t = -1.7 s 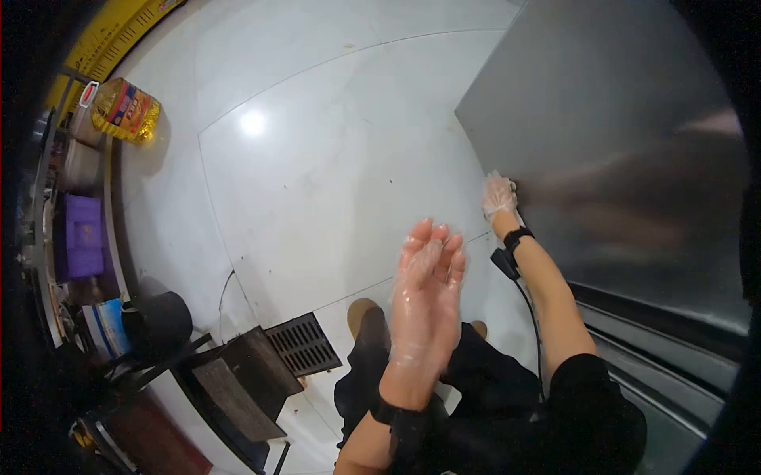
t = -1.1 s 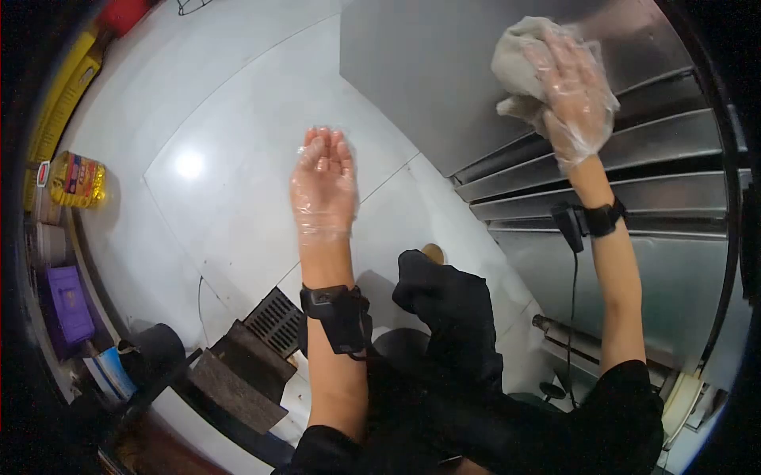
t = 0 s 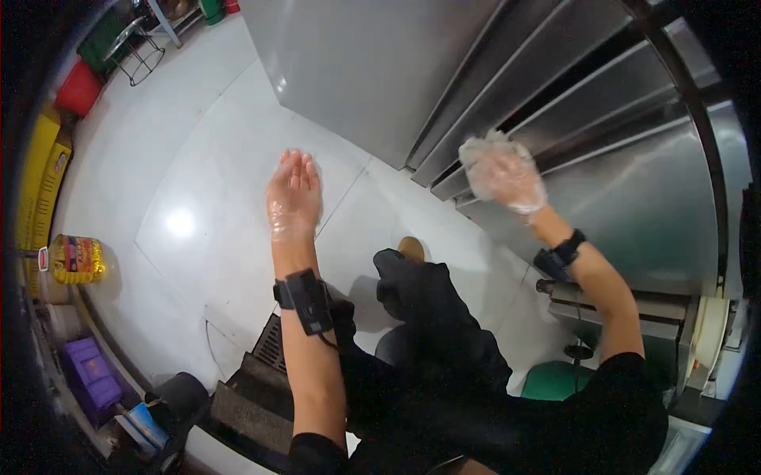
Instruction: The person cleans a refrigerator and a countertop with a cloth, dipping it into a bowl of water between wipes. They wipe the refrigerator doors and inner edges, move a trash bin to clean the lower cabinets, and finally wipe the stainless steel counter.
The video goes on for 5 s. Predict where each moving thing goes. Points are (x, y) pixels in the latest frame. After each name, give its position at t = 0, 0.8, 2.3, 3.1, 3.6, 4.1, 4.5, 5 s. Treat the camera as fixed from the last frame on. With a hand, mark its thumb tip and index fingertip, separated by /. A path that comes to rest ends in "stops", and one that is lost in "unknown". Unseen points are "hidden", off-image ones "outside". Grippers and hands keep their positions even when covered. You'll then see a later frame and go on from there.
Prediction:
beige cleaning cloth: (487, 160) (457, 149) (533, 224) hidden (733, 163) hidden hidden (698, 178)
left hand: (292, 156)/(291, 151) (329, 157)/(325, 150) (566, 263)/(547, 226) unknown
right hand: (494, 167)/(481, 151) (453, 166)/(438, 150) (548, 265)/(535, 240) (638, 291)/(644, 265) (647, 305)/(654, 286) (647, 330)/(656, 315) (659, 323)/(668, 308) (622, 315)/(628, 303)

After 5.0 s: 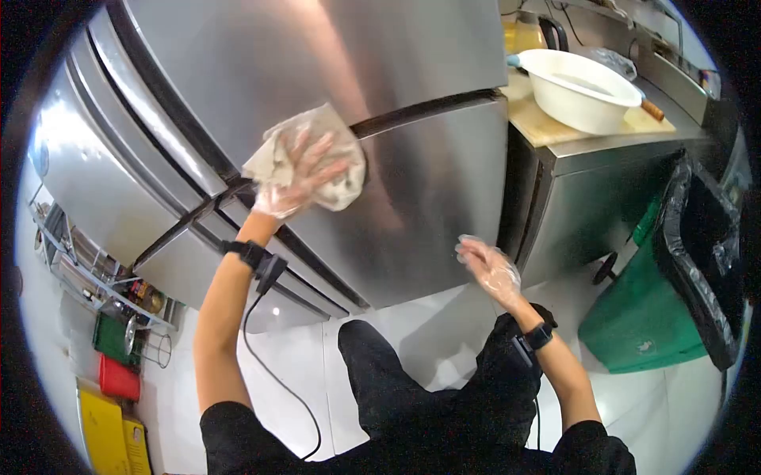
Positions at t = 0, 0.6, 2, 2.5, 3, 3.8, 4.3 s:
beige cleaning cloth: (309, 157) (454, 142) (473, 212) (441, 264) (322, 178) (402, 294) (359, 241)
left hand: (321, 182)/(348, 162) (464, 166)/(491, 154) (489, 226)/(497, 208) (449, 274)/(451, 262) (329, 200)/(342, 174) (403, 302)/(405, 290) (364, 251)/(369, 229)
right hand: (469, 256)/(466, 242) (478, 253)/(477, 247) (523, 225)/(522, 215) (503, 225)/(502, 218) (486, 229)/(484, 221) (467, 239)/(464, 231) (462, 245)/(460, 239)

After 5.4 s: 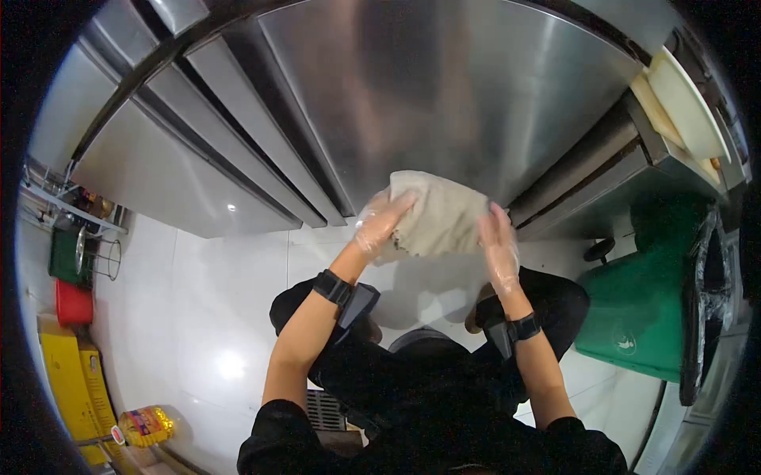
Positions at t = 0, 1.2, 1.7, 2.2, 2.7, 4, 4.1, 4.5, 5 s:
beige cleaning cloth: (435, 215) (353, 108) (395, 203) (446, 173) (481, 103) (475, 144) (471, 162) (409, 212) (380, 170)
left hand: (414, 194)/(418, 190) (286, 182)/(295, 177) (276, 179)/(286, 174) (311, 168)/(320, 166) (389, 175)/(395, 169) (473, 165)/(503, 157) (469, 182)/(493, 170) (419, 219)/(423, 202) (369, 176)/(399, 175)
right hand: (477, 222)/(486, 211) (359, 139)/(322, 132) (377, 222)/(366, 210) (449, 192)/(429, 186) (488, 127)/(492, 89) (569, 166)/(567, 155) (569, 167)/(567, 156) (559, 169)/(555, 160) (560, 191)/(558, 182)

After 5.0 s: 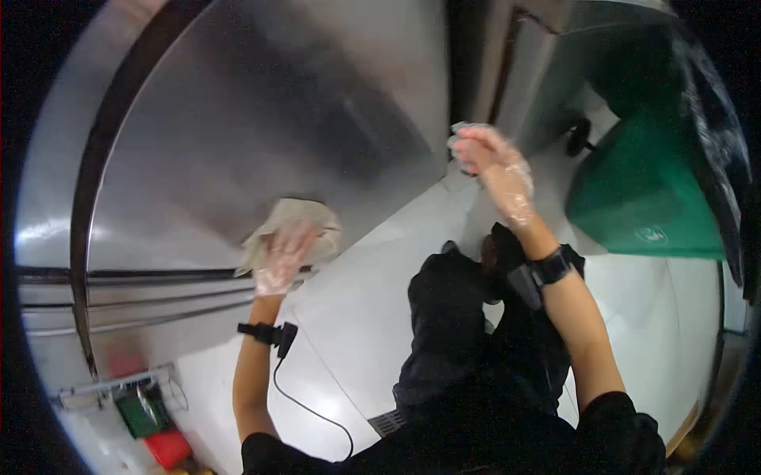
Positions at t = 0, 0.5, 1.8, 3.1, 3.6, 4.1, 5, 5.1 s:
beige cleaning cloth: (294, 233) (317, 176) (531, 153) (712, 254) (711, 252) (685, 217) (694, 211) (697, 230)
green wheeled trash bin with black liner: (654, 172) (654, 172) (686, 193) (714, 252) (709, 243) (712, 249) (705, 295) (705, 295)
left hand: (290, 243)/(311, 226) (316, 193)/(347, 162) (474, 180)/(565, 142) (687, 260)/(725, 241) (683, 262)/(719, 240) (654, 225)/(694, 208) (671, 225)/(704, 195) (685, 237)/(704, 198)
right hand: (469, 144)/(462, 133) (648, 204)/(641, 184) unknown

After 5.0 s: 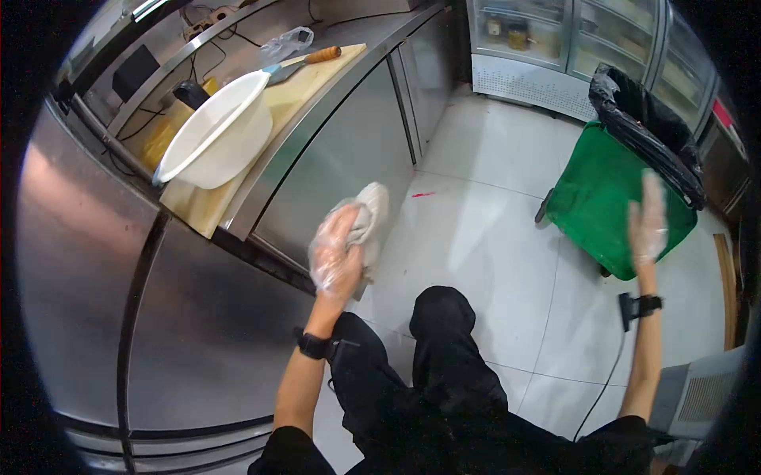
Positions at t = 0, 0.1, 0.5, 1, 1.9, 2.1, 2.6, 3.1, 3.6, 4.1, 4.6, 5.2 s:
beige cleaning cloth: (366, 222) (388, 223) (389, 273) (299, 190) (273, 240) (309, 224) (289, 229) (301, 217) (346, 273) (284, 239) (341, 271) (285, 215)
left hand: (357, 244)/(359, 211) (380, 236)/(375, 205) (377, 271)/(377, 250) (280, 261)/(287, 254) (266, 260)/(275, 261) (263, 265)/(272, 265) (265, 265)/(273, 265) (266, 263)/(275, 263) (316, 275)/(321, 285) (284, 269)/(305, 262) (328, 270)/(343, 283) (297, 252)/(315, 243)
right hand: (640, 207)/(648, 177) (560, 221)/(580, 182) (386, 266)/(388, 243) (300, 209)/(317, 171) (289, 258)/(276, 233) (313, 240)/(313, 216) (300, 250)/(296, 218) (305, 240)/(312, 210) (340, 268)/(344, 262) (290, 270)/(294, 235) (336, 266)/(343, 259) (293, 237)/(290, 205)

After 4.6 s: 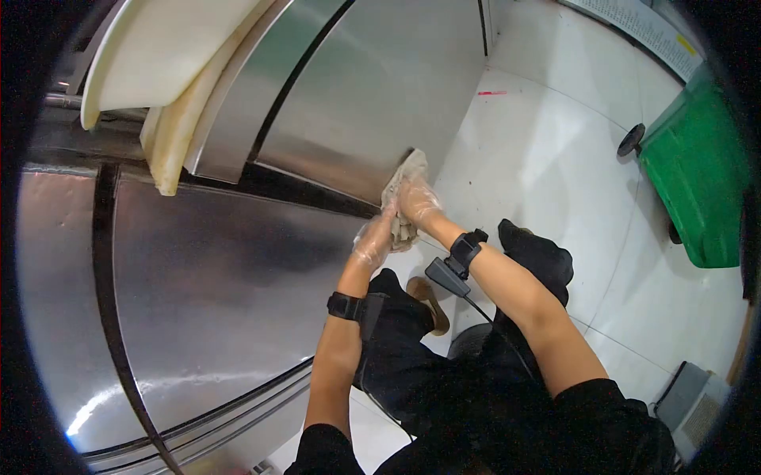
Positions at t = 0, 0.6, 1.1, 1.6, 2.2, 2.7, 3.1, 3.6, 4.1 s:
beige cleaning cloth: (403, 192) (319, 120) (424, 94) (413, 121) (429, 127) (469, 72) (335, 108) (408, 202) (403, 114)
left hand: (388, 195)/(407, 210) (344, 180)/(371, 160) (374, 151)/(389, 146) (371, 143)/(389, 142) (404, 133)/(396, 129) (446, 124)/(468, 60) (361, 136)/(376, 96) (413, 212)/(418, 200) (400, 145)/(411, 121)
right hand: (396, 186)/(405, 176) (336, 157)/(327, 101) (419, 87)/(436, 77) (407, 111)/(416, 102) (424, 129)/(427, 117) (503, 103)/(473, 92) (533, 87)/(516, 77) (508, 91)/(502, 90) (509, 98)/(504, 97)

